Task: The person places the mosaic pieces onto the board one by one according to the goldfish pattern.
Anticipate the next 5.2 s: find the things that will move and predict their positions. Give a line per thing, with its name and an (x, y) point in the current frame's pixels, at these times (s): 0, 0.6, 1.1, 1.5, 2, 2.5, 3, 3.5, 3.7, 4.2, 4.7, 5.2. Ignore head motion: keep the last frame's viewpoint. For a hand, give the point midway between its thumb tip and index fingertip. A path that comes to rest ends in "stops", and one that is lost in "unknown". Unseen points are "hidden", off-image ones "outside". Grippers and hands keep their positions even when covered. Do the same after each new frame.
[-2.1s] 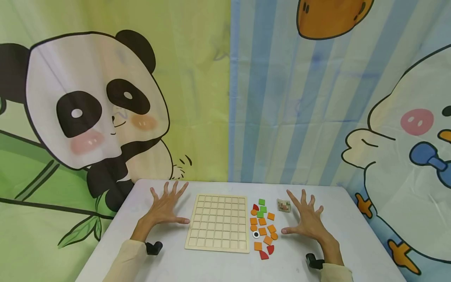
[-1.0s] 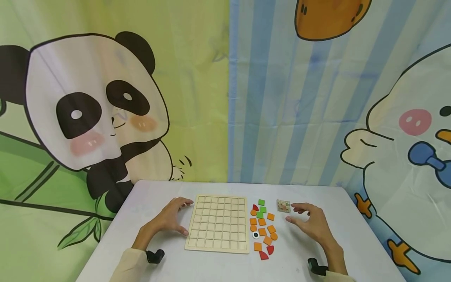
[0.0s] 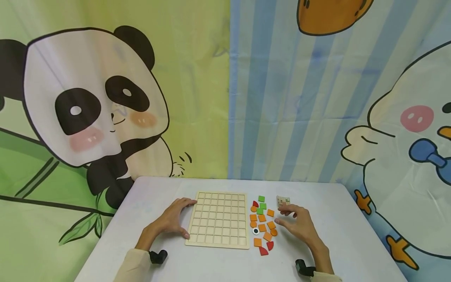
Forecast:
orange pentagon tile: (274, 233) (274, 233) (274, 232) (275, 230) (273, 226) (260, 224) (248, 224) (235, 223) (229, 221) (218, 218) (204, 218) (200, 218)
right hand: (275, 216) (274, 233) (272, 235) (273, 234) (270, 228) (259, 227) (246, 227) (232, 225) (226, 224) (215, 220) (201, 219) (197, 219)

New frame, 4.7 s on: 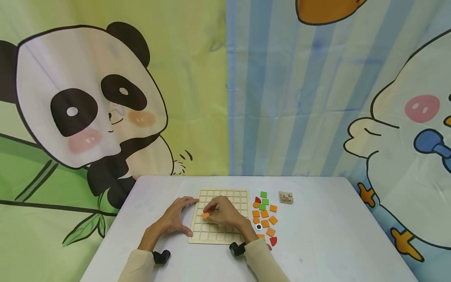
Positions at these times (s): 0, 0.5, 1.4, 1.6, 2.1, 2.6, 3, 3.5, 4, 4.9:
right hand: (203, 217) (199, 217) (196, 219) (195, 219) (196, 216) (219, 204) (240, 202) (252, 204) (252, 206) (248, 203)

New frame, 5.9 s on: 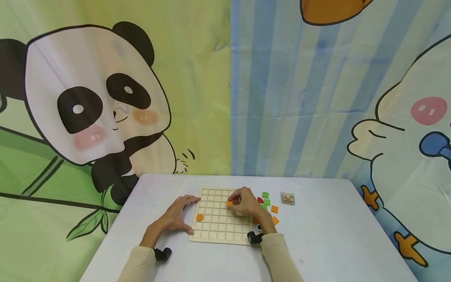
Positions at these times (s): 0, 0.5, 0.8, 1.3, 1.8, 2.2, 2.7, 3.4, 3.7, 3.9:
orange pentagon tile: (230, 204) (220, 205) (216, 205) (210, 205) (206, 204) (204, 205) stops
right hand: (227, 206) (217, 206) (213, 207) (207, 206) (203, 204) stops

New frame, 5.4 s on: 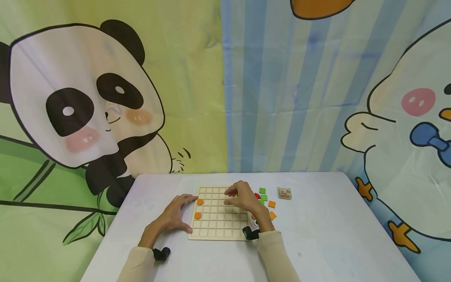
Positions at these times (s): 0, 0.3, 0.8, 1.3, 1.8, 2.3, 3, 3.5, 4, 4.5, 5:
orange pentagon tile: (255, 216) (255, 216) (255, 216) (255, 216) (255, 216) (255, 216) (256, 215) (255, 212) (245, 213) (232, 217) (222, 219)
right hand: (223, 200) (229, 199) (235, 201) (244, 203) (254, 209) (254, 219) (254, 218) (253, 215) (242, 216) (229, 220) (220, 222)

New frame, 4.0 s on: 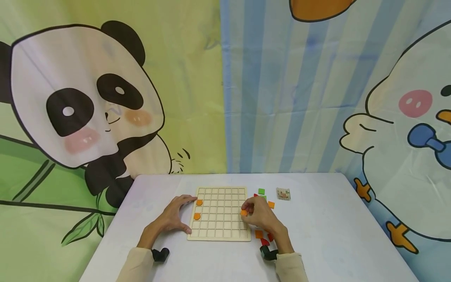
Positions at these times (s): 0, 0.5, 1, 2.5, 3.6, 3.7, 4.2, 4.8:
orange pentagon tile: (244, 213) (231, 217) (222, 220) (206, 223) stops
right hand: (241, 216) (229, 220) (219, 222) (202, 225) (200, 226) (200, 226) (200, 224) (234, 223)

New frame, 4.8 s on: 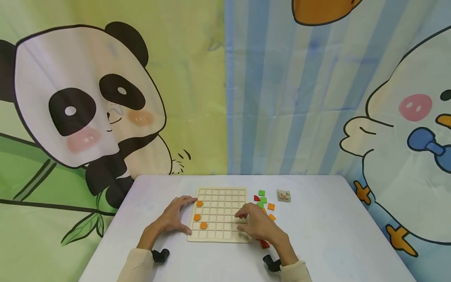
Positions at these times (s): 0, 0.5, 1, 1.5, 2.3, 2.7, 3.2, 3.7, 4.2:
red quarter-circle tile: (265, 245) (265, 245) (265, 245) (265, 243) (254, 236) (241, 230) (223, 225) (216, 225) (216, 225)
right hand: (234, 225) (264, 236) (265, 244) (263, 248) (255, 240) (241, 233) (223, 227) (213, 225) (212, 229)

